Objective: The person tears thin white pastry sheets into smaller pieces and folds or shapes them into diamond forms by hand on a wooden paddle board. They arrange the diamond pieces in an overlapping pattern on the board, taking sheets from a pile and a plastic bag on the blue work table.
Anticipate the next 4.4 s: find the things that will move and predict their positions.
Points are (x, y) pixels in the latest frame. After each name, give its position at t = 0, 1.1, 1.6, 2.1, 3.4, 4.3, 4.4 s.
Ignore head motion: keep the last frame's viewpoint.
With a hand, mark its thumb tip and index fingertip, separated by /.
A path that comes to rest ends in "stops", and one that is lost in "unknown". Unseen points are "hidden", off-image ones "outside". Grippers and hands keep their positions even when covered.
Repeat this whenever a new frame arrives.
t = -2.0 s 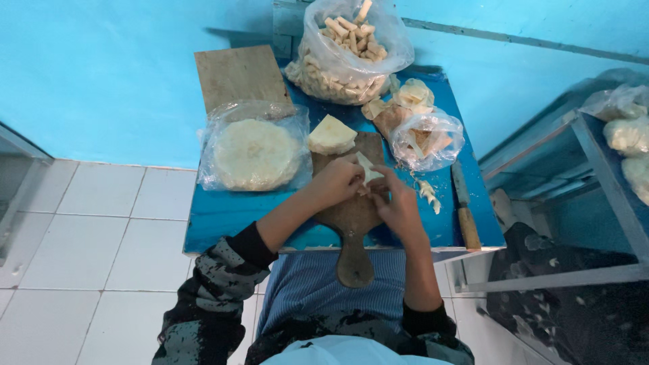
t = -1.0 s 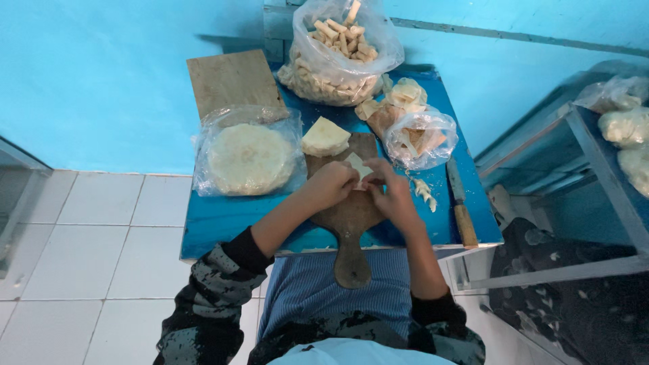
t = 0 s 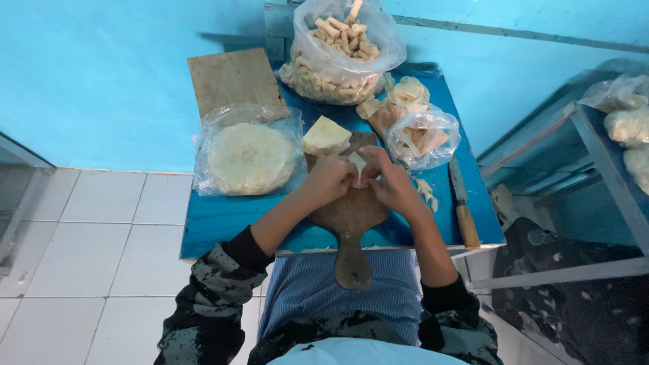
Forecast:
small white pastry wrapper: (358, 167) (357, 166) (354, 160) (374, 152) hidden hidden hidden
small white plastic spoon: (410, 145) (410, 145) (410, 145) hidden (412, 142) (431, 141) (433, 141)
left hand: (349, 182)/(352, 181) (347, 180)/(348, 173) (348, 161)/(353, 148) (365, 161)/(353, 131) (358, 176)/(347, 154) (342, 177)/(331, 153) (343, 176)/(335, 159)
right hand: (368, 184)/(363, 149) (363, 179)/(356, 155) (361, 170)/(358, 142) (378, 163)/(399, 131) (412, 145)/(420, 131) (451, 142)/(467, 130) (457, 143)/(473, 131)

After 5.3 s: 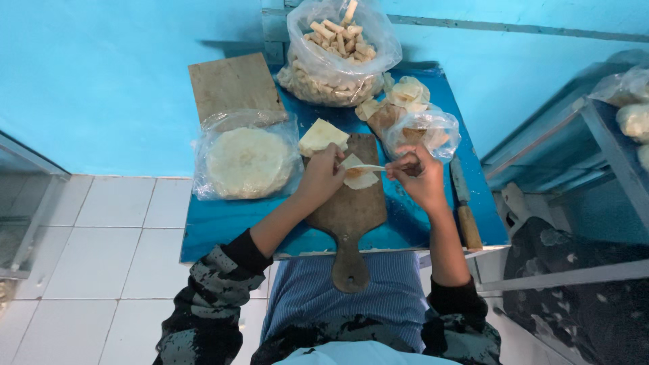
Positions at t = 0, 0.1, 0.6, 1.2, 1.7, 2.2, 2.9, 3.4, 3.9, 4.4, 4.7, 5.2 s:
small white pastry wrapper: (359, 173) (358, 173) (359, 173) (360, 174) (361, 174) (355, 171) (355, 165) (354, 164) (356, 165) (356, 165) (354, 160) (351, 156)
small white plastic spoon: (369, 167) (369, 168) (369, 169) (447, 145) (409, 143) stops
left hand: (343, 166)/(340, 157) (343, 165)/(340, 156) (343, 167)/(340, 159) (349, 175)/(350, 171) (349, 177)/(350, 174) (349, 176)/(354, 162) (352, 176)/(350, 173) (352, 173)/(350, 170) (348, 170)/(349, 168) (347, 167)/(349, 161) (349, 169)/(349, 164) (343, 166)/(345, 162)
right hand: (393, 170)/(399, 151) (394, 171)/(398, 153) (392, 171)/(398, 155) (465, 147)/(483, 135) (373, 182)/(374, 155) (364, 176)/(368, 149) (361, 180)/(364, 156) (359, 178)/(361, 153) (363, 170)/(363, 144) (360, 173)/(355, 149) (357, 172)/(358, 140) (356, 173)/(357, 147)

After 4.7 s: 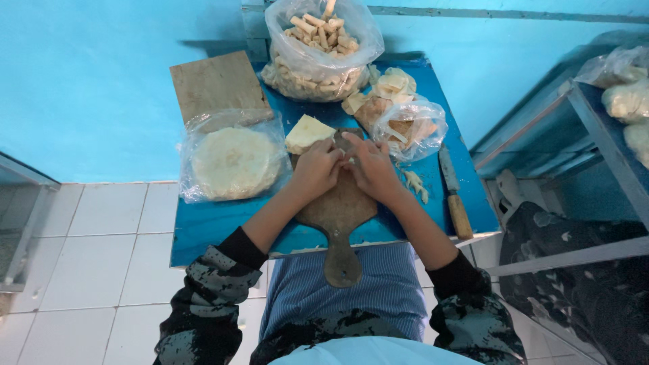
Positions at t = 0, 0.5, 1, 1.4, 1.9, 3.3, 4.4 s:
small white pastry wrapper: (343, 155) (339, 151) (338, 141) (359, 131) hidden hidden hidden
stack of wedge-shaped pastry sheets: (308, 134) (308, 134) (308, 134) (323, 134) (323, 133) (327, 128) (328, 138)
left hand: (340, 164)/(340, 159) (334, 162)/(336, 157) (325, 140)/(330, 128) (313, 124)/(318, 115) (320, 146)/(321, 134) (327, 137)/(334, 129) (328, 142)/(333, 131)
right hand: (348, 166)/(347, 135) (348, 168)/(347, 141) (347, 153)/(345, 118) (366, 135)/(372, 106) (366, 70)/(374, 22) (338, 140)/(343, 113) (344, 134)/(349, 109)

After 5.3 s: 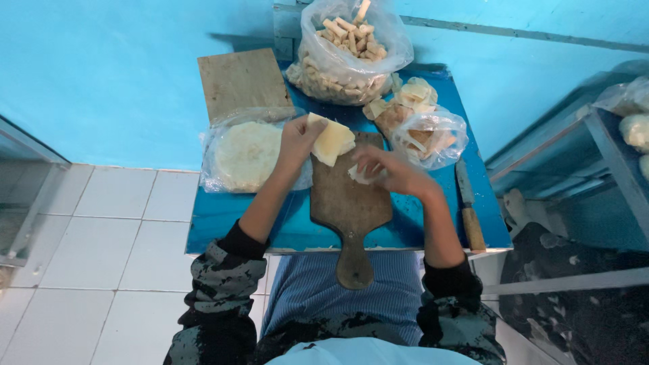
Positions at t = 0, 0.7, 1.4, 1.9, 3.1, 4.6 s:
thin wedge-shaped pastry sheet: (363, 173) (365, 173) (362, 164) (352, 165) (354, 166) (362, 178)
left hand: (323, 122)/(328, 128) (326, 125)/(331, 127) (326, 127)/(331, 130) (326, 126)/(331, 128) (327, 133)/(334, 123) (352, 165)/(358, 152)
right hand: (377, 183)/(357, 160) (372, 155)/(365, 138) (368, 144)/(364, 125) (352, 171)/(348, 154) (357, 171)/(352, 150) (373, 162)/(372, 137)

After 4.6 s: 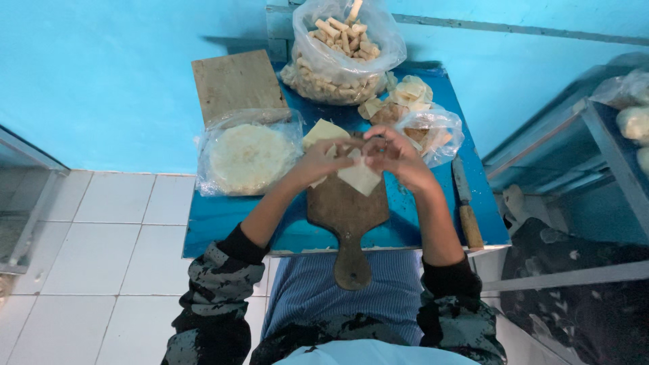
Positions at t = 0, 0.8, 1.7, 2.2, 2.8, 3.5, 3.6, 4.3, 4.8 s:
thin wedge-shaped pastry sheet: hidden hidden (346, 155) (341, 142) (347, 141) (376, 155) (369, 174) (357, 166) (357, 171)
left hand: (349, 165)/(355, 152) (338, 179)/(341, 175) (328, 139)/(339, 142) (331, 141)/(337, 138) (342, 146)/(340, 139) (311, 124)/(323, 135) (345, 150)/(348, 145) (341, 181)/(343, 178) (346, 185)/(341, 174)
right hand: (371, 161)/(369, 136) (370, 175)/(361, 160) (358, 147)/(369, 124) (339, 158)/(354, 137) (354, 148)/(366, 127) (380, 142)/(383, 121) (371, 158)/(370, 134) (378, 184)/(360, 167) (378, 192)/(366, 172)

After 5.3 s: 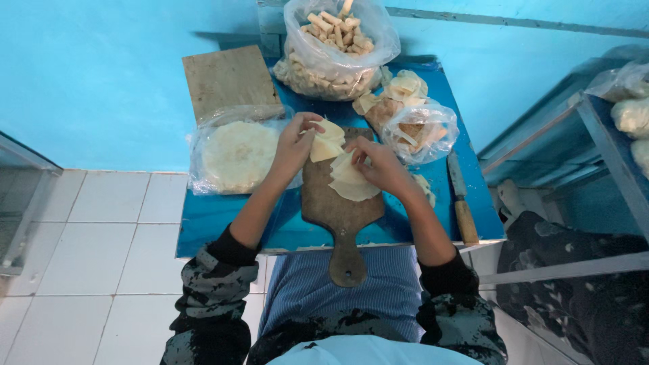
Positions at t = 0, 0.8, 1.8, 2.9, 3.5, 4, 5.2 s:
thin wedge-shaped pastry sheet: (324, 148) (337, 149) (349, 151) (355, 167) (354, 172) (346, 167) (346, 166)
left hand: (312, 133)/(318, 121) (344, 152)/(339, 132) (348, 156)/(342, 151) (353, 167)/(349, 158) (340, 194)/(341, 194) (333, 141)/(332, 137) (327, 139)/(326, 129)
right hand: (356, 166)/(349, 152) (342, 162)/(354, 138) (354, 153)/(362, 129) (368, 171)/(362, 137) (375, 200)/(360, 179) (363, 184)/(354, 166) (367, 182)/(357, 167)

